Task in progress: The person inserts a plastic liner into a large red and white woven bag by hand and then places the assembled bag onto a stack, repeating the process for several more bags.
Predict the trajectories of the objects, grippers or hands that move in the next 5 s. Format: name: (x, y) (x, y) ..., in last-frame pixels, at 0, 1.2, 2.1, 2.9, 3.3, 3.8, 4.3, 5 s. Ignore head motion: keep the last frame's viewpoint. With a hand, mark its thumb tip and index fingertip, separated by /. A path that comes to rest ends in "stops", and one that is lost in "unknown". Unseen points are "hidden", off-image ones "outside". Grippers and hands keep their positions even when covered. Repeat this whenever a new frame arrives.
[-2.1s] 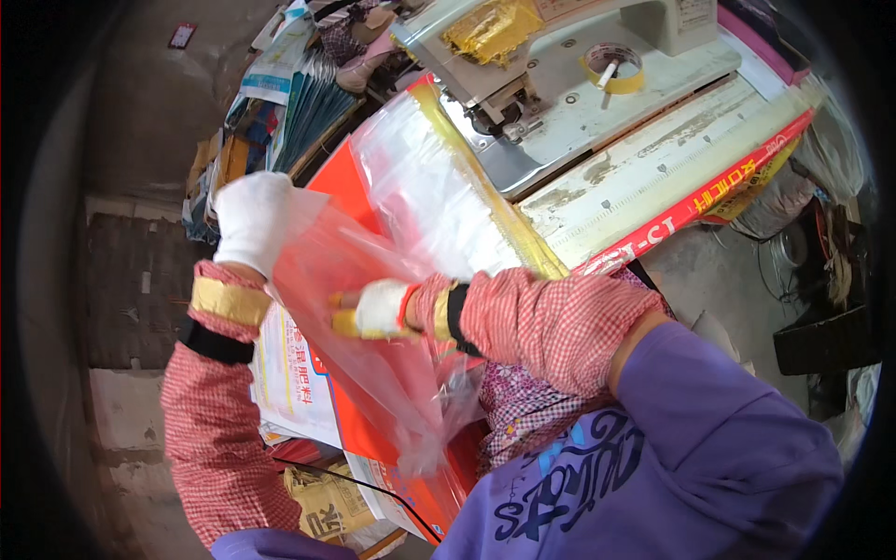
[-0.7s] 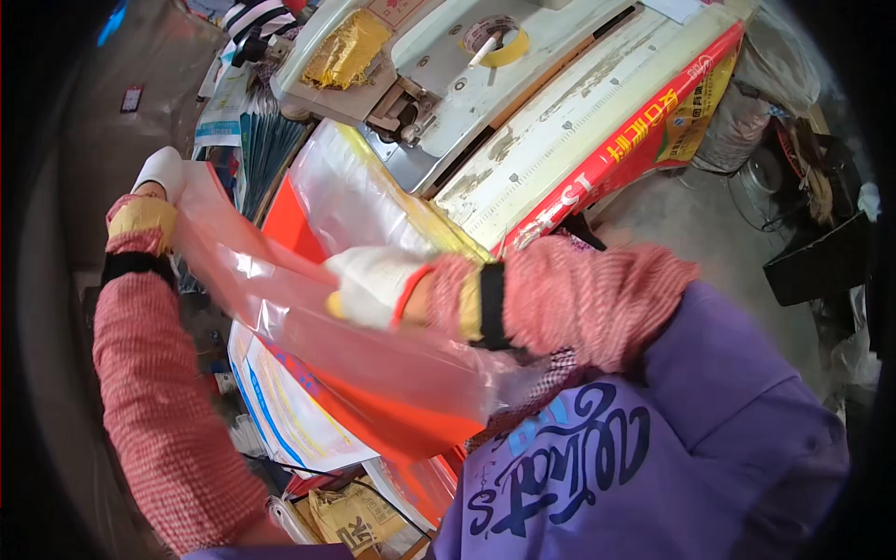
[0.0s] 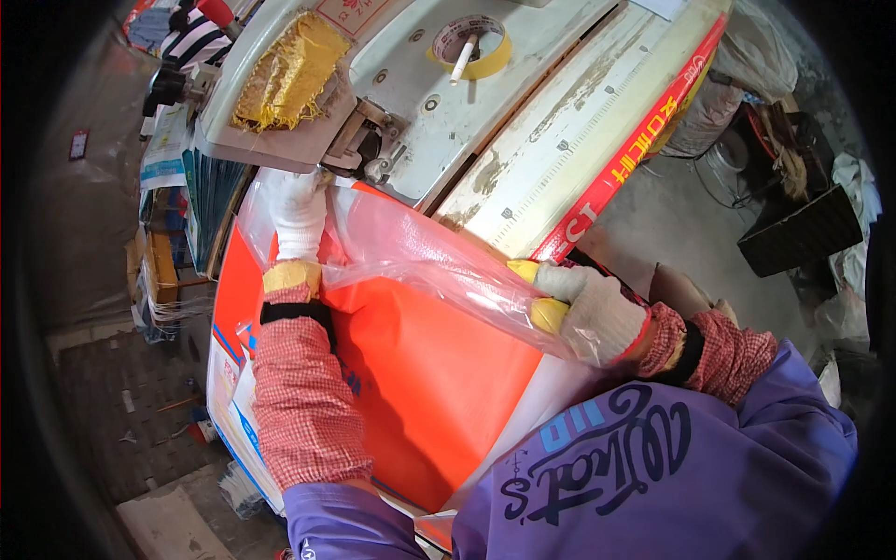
red and white woven bag with clear liner: (392, 378) (398, 388) (351, 380) (331, 374) (298, 363) (259, 313) (274, 325) (196, 296)
left hand: (317, 176)/(319, 166) (497, 274)/(521, 203) (520, 520)/(500, 496) (567, 491)/(544, 488) (311, 359)/(253, 340) (517, 406)/(513, 398) (518, 451)/(505, 446) (283, 374)/(271, 379)
right hand: (534, 275)/(514, 279) (379, 207)/(387, 198) (407, 269)/(404, 247) (342, 256)/(338, 237) (346, 265)/(342, 247) (336, 265)/(334, 248) (426, 231)/(433, 228) (347, 269)/(317, 233)

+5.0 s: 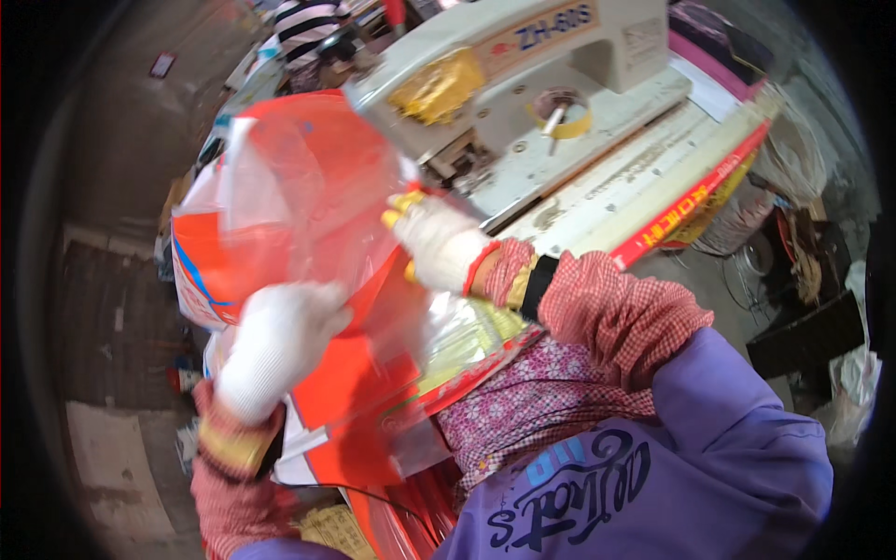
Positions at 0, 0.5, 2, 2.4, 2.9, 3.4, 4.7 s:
red and white woven bag with clear liner: (280, 224) (187, 309) (314, 430) (274, 534) (353, 479) (360, 424) (335, 466)
left hand: (336, 314)/(322, 315) (244, 354)/(219, 320) (272, 469)/(273, 465) (272, 408)/(267, 383) (360, 288)/(358, 288) (332, 219)/(332, 226) (421, 508)/(442, 480)
right hand: (412, 256)/(397, 218) (327, 261)/(338, 247) (446, 282)/(453, 255) (450, 401)/(433, 389) (529, 366)/(530, 351) (460, 372)/(465, 361) (500, 245)/(463, 233)

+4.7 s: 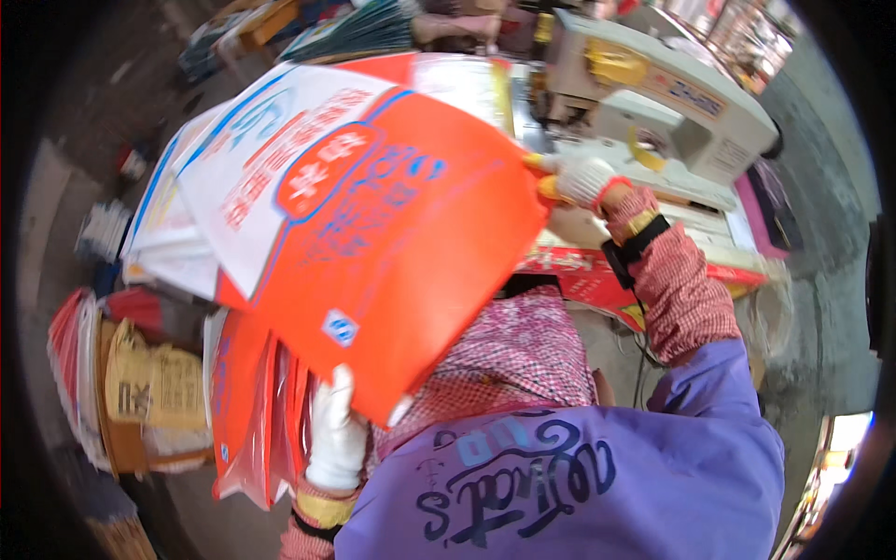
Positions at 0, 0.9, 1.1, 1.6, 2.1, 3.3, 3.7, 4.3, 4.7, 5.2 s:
red and white woven bag with clear liner: (350, 210) (206, 384) (258, 385) (249, 376) (265, 392) stops
red and white woven bag with clear liner: (371, 70) (371, 70) (371, 70) (371, 70) (319, 117) (316, 119) (325, 128) (329, 173) (318, 187) (378, 189)
left hand: (339, 365)/(372, 350) (275, 477)/(282, 476) (356, 477)/(357, 494) (304, 469)/(283, 473) (409, 151)/(408, 143) (265, 102)/(259, 110) (347, 368)/(352, 367) (403, 107)/(409, 107) (365, 55)/(362, 56) outside
right hand: (551, 190)/(527, 163) (284, 304)/(294, 302) (355, 312)/(358, 314) (350, 319)/(351, 319) (396, 352)/(385, 350) (430, 146)/(435, 128) (426, 87)/(427, 84) (318, 169)/(323, 163) (326, 175)/(324, 146) (389, 253)/(384, 242)

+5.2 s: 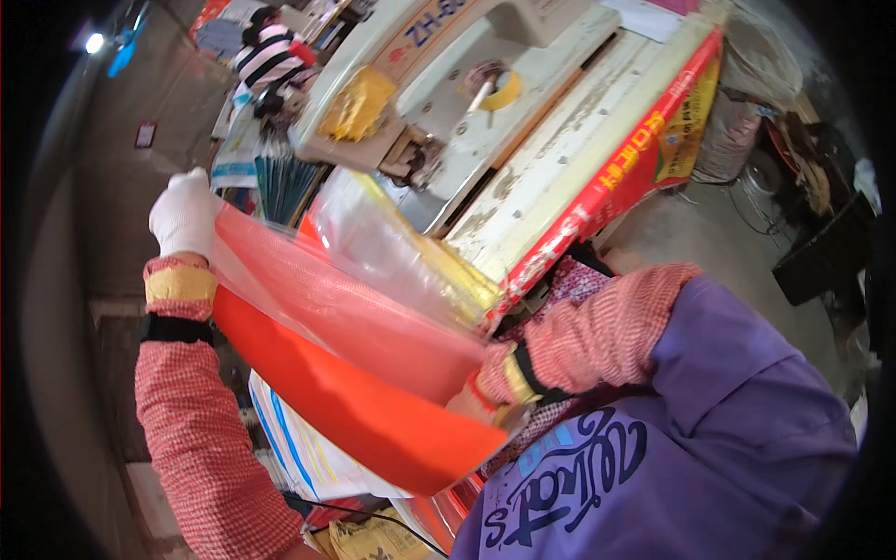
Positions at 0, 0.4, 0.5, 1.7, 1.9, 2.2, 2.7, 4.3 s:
red and white woven bag with clear liner: (350, 399) (360, 376) (361, 377) (424, 373) (423, 369) (424, 355) (429, 365) (337, 349)
left hand: (200, 186)/(196, 179) (223, 184)/(220, 180) (232, 178)/(228, 178) (367, 188)/(370, 177) (370, 185)/(369, 173) (379, 182)/(378, 175) (393, 203)/(398, 197) (547, 439)/(538, 427)
right hand: (412, 394)/(406, 384) (438, 269)/(444, 220) (434, 288)/(430, 252) (535, 303)/(528, 298) (535, 288)/(526, 284) (532, 283)/(524, 279) (572, 306)/(555, 290) (443, 257)/(445, 246)

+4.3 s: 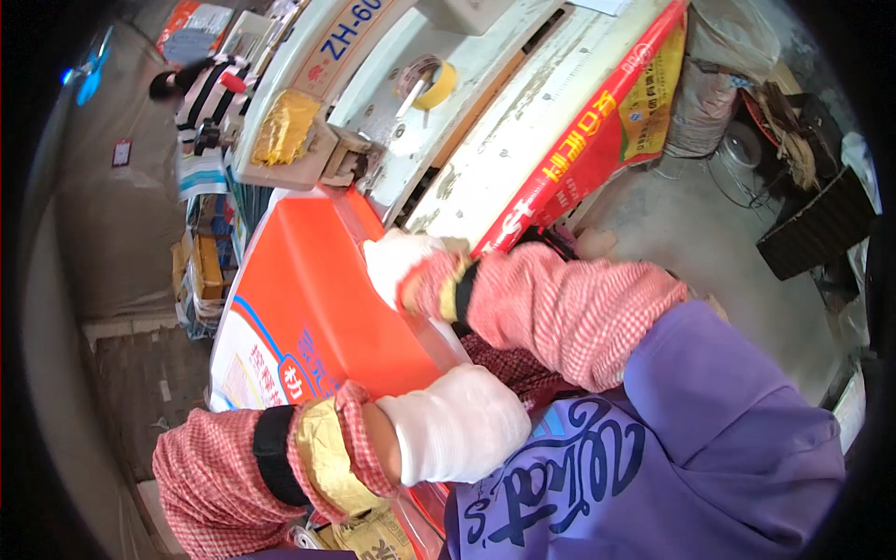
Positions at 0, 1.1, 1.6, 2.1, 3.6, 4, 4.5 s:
red and white woven bag with clear liner: (315, 322) (345, 223) (345, 204) (289, 234) (249, 338) (335, 364) (289, 463)
left hand: (509, 435)/(500, 423) (373, 446)/(356, 423) (458, 367)/(455, 333) (444, 311)/(435, 306) (298, 372)/(294, 360) (315, 444)/(315, 437) (414, 497)/(405, 480)
right hand: (423, 232)/(427, 220) (421, 177)/(418, 186) (408, 183)/(395, 193) (418, 203)/(422, 193) (383, 234)/(381, 229) (353, 430)/(333, 416) (406, 264)/(378, 253)

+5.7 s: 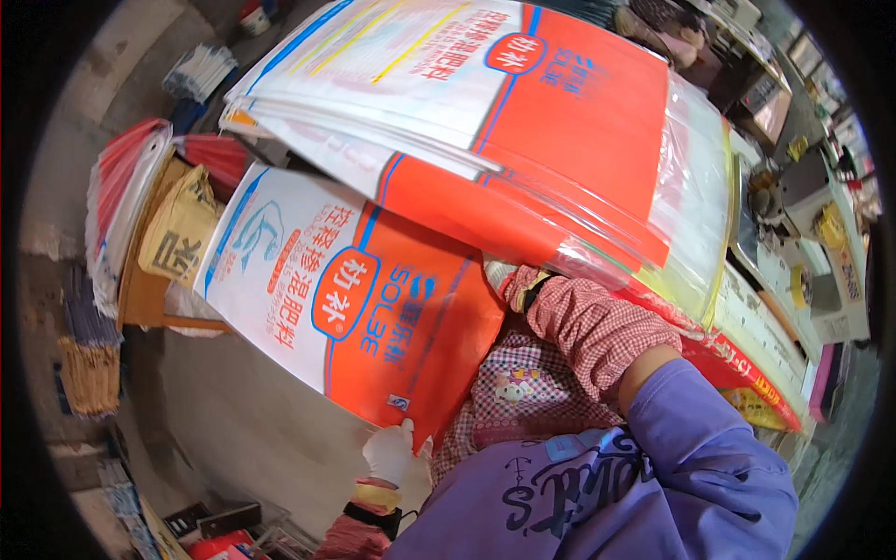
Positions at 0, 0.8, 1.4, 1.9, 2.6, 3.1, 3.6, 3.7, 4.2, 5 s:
red and white woven bag with clear liner: (350, 294) (451, 382) stops
red and white woven bag with clear liner: (504, 77) (469, 58) (452, 70) (485, 88) (409, 125) (383, 148) (414, 88) (429, 82) (443, 124) (436, 185)
left hand: (408, 428)/(402, 436) (685, 200)/(668, 189) (655, 137)/(648, 144) (589, 27)/(586, 26) (536, 354)/(551, 357) (671, 126)/(680, 125) outside unknown
right hand: (492, 282)/(492, 277) (461, 277)/(460, 275) (677, 150)/(675, 148) (678, 171)/(679, 176) (621, 104)/(624, 100) (582, 131)/(576, 108) (554, 287)/(558, 271) (565, 360)/(563, 345) (745, 298)/(757, 283) (718, 327)/(712, 307)

